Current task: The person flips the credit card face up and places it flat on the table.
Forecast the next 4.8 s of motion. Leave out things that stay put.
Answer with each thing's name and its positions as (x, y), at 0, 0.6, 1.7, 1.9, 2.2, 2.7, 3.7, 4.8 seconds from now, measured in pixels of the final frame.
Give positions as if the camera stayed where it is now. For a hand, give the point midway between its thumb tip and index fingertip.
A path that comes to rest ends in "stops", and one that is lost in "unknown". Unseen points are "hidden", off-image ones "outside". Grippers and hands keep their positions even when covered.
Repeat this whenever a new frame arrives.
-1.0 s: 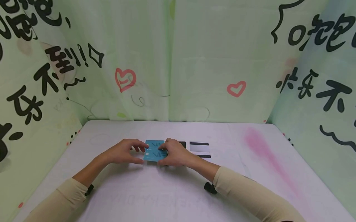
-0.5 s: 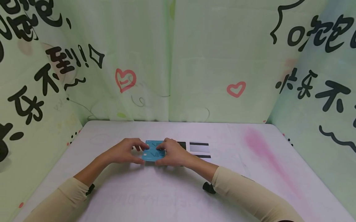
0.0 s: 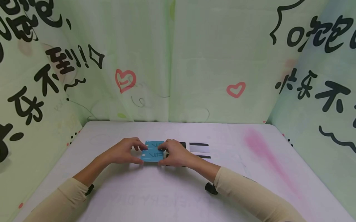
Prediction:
left hand: (151, 155) (151, 156) (152, 157) (152, 157) (152, 157) (152, 156) (165, 148) (175, 145)
right hand: (163, 156) (165, 156) (164, 157) (164, 157) (164, 157) (165, 156) (177, 149) (189, 146)

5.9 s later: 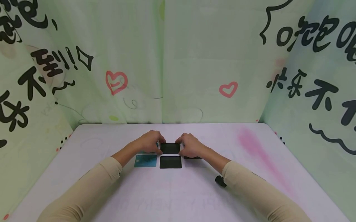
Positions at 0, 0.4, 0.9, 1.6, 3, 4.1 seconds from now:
plain black chip card: (170, 149) (170, 148) (170, 148) (170, 147) (170, 142) (176, 140)
right hand: (183, 147) (182, 148) (182, 147) (182, 146) (184, 142) (186, 136)

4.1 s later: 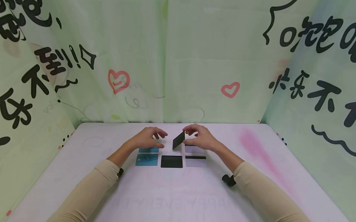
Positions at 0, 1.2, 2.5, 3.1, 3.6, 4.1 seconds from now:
right hand: (188, 136) (184, 137) (183, 143) stops

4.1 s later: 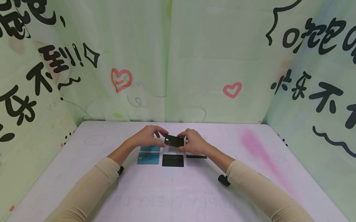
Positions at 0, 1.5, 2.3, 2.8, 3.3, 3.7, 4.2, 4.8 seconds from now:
left hand: (172, 139) (172, 144) (171, 145) (171, 146) (171, 145) (171, 145) (172, 147) (171, 155)
right hand: (182, 143) (184, 144) (183, 146) (183, 147) (183, 146) (183, 146) (184, 146) (185, 153)

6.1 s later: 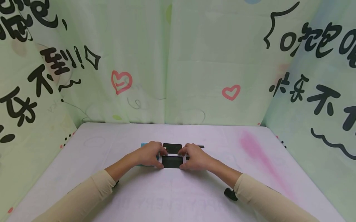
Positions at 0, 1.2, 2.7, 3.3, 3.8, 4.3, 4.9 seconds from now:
black VIP card: (172, 162) (173, 162) (173, 160) (176, 159) (180, 158) stops
right hand: (184, 160) (184, 162) (186, 159) (188, 156) (190, 153) (188, 150) (185, 152)

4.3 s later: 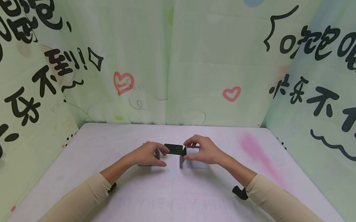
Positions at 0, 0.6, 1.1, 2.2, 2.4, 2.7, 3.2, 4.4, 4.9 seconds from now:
black VIP card: (183, 157) (182, 156) (181, 156) (181, 155) (180, 155) (178, 155) (177, 158) (173, 160) (173, 161)
right hand: (189, 150) (185, 152) (184, 154) (183, 158) (183, 157) (183, 158) (183, 159) stops

